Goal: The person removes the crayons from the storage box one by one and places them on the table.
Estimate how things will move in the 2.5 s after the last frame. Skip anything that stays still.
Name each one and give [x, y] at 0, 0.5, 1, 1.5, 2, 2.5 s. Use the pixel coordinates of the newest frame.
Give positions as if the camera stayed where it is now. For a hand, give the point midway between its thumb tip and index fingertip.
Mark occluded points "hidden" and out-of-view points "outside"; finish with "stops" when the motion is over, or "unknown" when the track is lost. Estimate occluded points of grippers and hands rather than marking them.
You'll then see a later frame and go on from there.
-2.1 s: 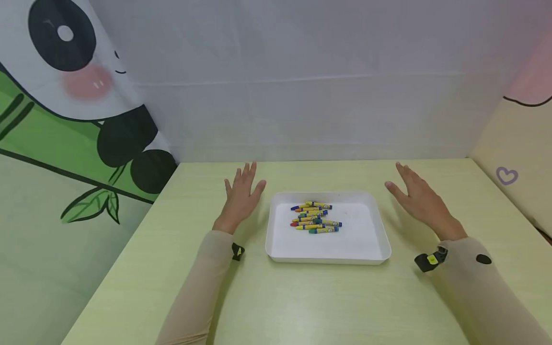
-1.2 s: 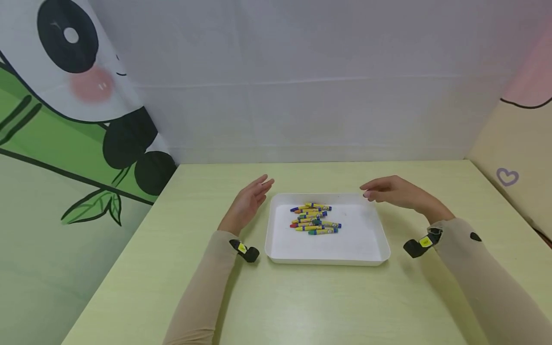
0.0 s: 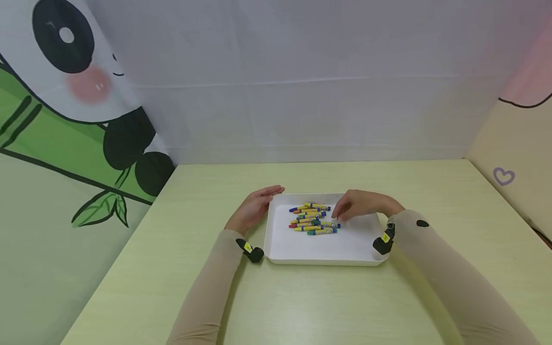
dark green crayon: [326, 223] [325, 226] [325, 227] [331, 223] [341, 206] [356, 191]
right hand: [329, 219] [326, 228] [326, 228] [332, 225] [344, 208] [357, 196]

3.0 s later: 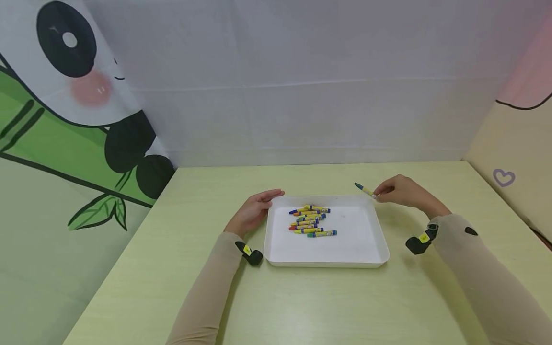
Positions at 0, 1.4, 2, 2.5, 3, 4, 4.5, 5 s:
dark green crayon: [367, 192] [385, 212] stops
right hand: [366, 198] [382, 216] [382, 218] [381, 211] [364, 205] [325, 230] [322, 238] [322, 238]

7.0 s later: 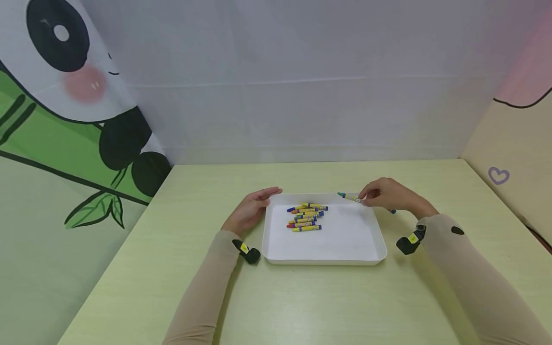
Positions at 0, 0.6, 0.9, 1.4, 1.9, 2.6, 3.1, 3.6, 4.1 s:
teal green crayon: [351, 197] [373, 195] [383, 196] [386, 201] [388, 201] stops
right hand: [354, 202] [374, 200] [382, 201] [386, 205] [386, 206] [387, 204] [380, 196] [363, 194] [347, 198]

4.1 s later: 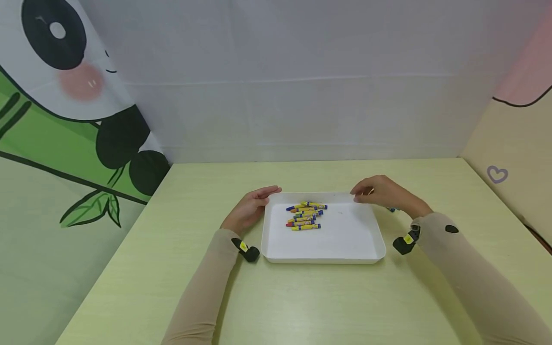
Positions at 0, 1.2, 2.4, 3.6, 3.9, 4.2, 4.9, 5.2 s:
gray-blue crayon: [308, 215] [308, 215] [308, 217] [320, 207] [330, 201] [343, 195] [370, 195] [381, 195]
right hand: [346, 197] [313, 211] [307, 216] [321, 208] [332, 203] [345, 198] [371, 198] [381, 199]

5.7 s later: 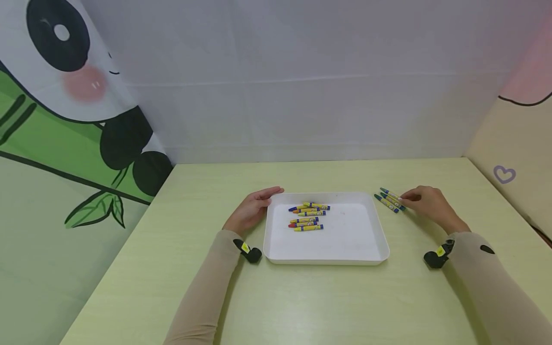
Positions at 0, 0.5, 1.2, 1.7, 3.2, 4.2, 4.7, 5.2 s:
right hand: [390, 200] [394, 203] [396, 204] [394, 200] [352, 196] [319, 215] [316, 219] [314, 223]

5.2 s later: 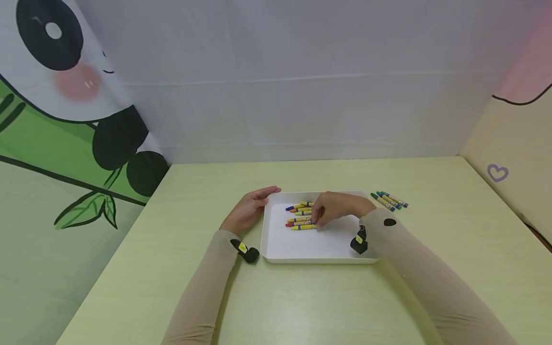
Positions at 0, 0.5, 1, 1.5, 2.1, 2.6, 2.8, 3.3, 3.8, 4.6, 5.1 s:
yellow crayon: [305, 227] [303, 231] [300, 236] [306, 227] [324, 213] [340, 198] [347, 194] [363, 188] [374, 184] [389, 190] [394, 192]
right hand: [308, 226] [304, 231] [304, 234] [309, 225] [326, 213] [342, 199] [348, 196] [364, 190] [374, 189] [388, 194] [394, 197]

